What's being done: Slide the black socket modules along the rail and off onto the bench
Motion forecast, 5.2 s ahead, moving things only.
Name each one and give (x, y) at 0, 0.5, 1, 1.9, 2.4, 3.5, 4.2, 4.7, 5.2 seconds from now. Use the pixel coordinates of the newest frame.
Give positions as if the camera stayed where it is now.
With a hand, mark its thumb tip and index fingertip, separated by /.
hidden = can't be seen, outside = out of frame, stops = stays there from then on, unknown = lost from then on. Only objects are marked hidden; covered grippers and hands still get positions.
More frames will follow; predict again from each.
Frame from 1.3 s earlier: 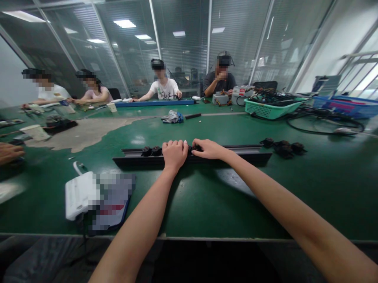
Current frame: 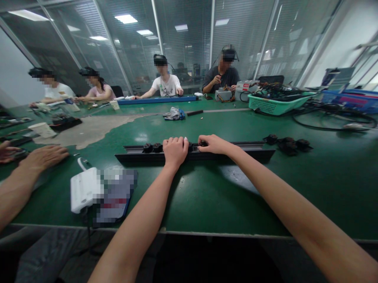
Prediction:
black socket module: (203, 145) (207, 144) (213, 143) (220, 144) (225, 143) (235, 142) (243, 143) (247, 142) (250, 142)
right hand: (198, 149)/(199, 147) (202, 148)/(202, 146) (208, 148)/(208, 146) (216, 148)/(215, 147) (220, 148)/(220, 146) (230, 147)/(230, 146) (239, 146)/(238, 145) (242, 146)/(241, 145) (244, 146)/(244, 145)

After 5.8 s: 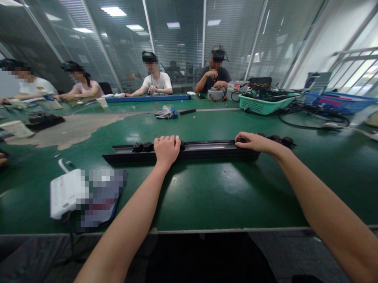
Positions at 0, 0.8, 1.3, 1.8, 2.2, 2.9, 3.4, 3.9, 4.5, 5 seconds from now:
black socket module: (242, 140) (246, 140) (248, 140) (250, 140) (256, 139) (265, 139) (270, 138) (273, 142) stops
right hand: (236, 145)/(236, 143) (241, 144)/(241, 143) (242, 144)/(242, 143) (245, 144)/(245, 143) (249, 144)/(249, 142) (257, 144)/(259, 143) (264, 140)/(267, 137) (268, 145)/(268, 140) (202, 149)/(196, 144) (177, 150)/(178, 145)

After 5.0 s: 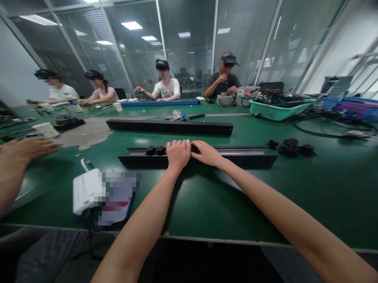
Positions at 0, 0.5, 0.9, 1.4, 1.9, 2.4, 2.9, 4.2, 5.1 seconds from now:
black socket module: (194, 149) (194, 149) (194, 149) (195, 148) (197, 149) (199, 148) (200, 148) (206, 147) (208, 147)
right hand: (189, 154)/(189, 149) (189, 152)/(189, 149) (189, 152)/(191, 149) (191, 151)/(194, 150) (194, 151)/(197, 149) (195, 152)/(197, 148) (196, 151)/(198, 149) (201, 152)/(203, 149) (203, 152)/(205, 149)

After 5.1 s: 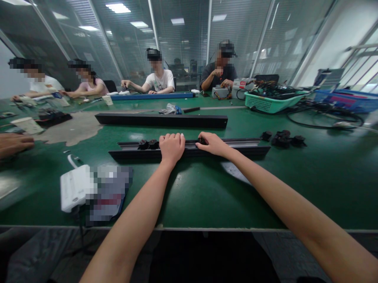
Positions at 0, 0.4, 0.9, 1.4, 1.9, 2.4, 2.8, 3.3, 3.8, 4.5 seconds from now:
black socket module: (201, 141) (203, 141) (205, 141) (210, 140) (212, 141) (214, 141) (215, 141) (219, 140) (224, 140) (228, 139)
right hand: (197, 145)/(199, 143) (198, 145)/(200, 143) (200, 145)/(202, 142) (204, 145)/(207, 142) (208, 145)/(211, 141) (208, 145)/(210, 143) (209, 145)/(211, 142) (213, 144)/(216, 142) (218, 144)/(221, 142) (223, 145)/(226, 140)

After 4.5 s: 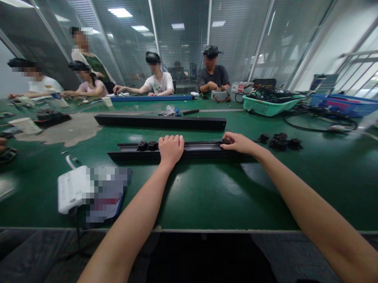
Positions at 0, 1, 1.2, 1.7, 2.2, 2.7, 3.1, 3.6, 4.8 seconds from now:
black socket module: (227, 141) (228, 141) (229, 142) (233, 142) (233, 142) (235, 141) (237, 141) stops
right hand: (222, 147)/(224, 142) (224, 147)/(227, 143) (224, 147)/(227, 143) (228, 146)/(230, 143) (227, 145)/(230, 142) (229, 145)/(232, 141) (231, 145)/(235, 141) (232, 145)/(236, 140) (233, 143)/(237, 140)

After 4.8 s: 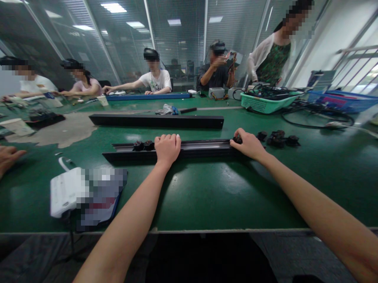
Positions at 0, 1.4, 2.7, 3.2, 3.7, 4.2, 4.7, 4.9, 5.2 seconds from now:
black socket module: (237, 139) (241, 139) (249, 139) (253, 139) (257, 138) (265, 137) (276, 139) (279, 139) (284, 139)
right hand: (231, 141)/(234, 138) (234, 141)/(239, 138) (241, 141)/(247, 138) (245, 141)/(252, 138) (249, 141)/(256, 139) (256, 140)/(264, 138) (268, 144)/(276, 141) (268, 141)/(279, 139) (273, 139)/(286, 134)

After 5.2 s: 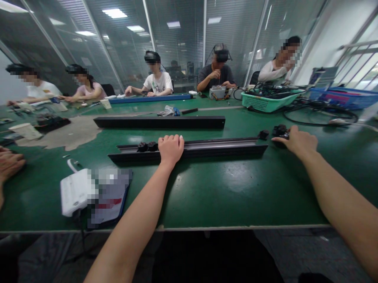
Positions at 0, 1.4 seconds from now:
left hand: (181, 137)/(180, 142) (148, 138)/(148, 142)
right hand: (275, 137)/(288, 132) (169, 148)/(172, 145)

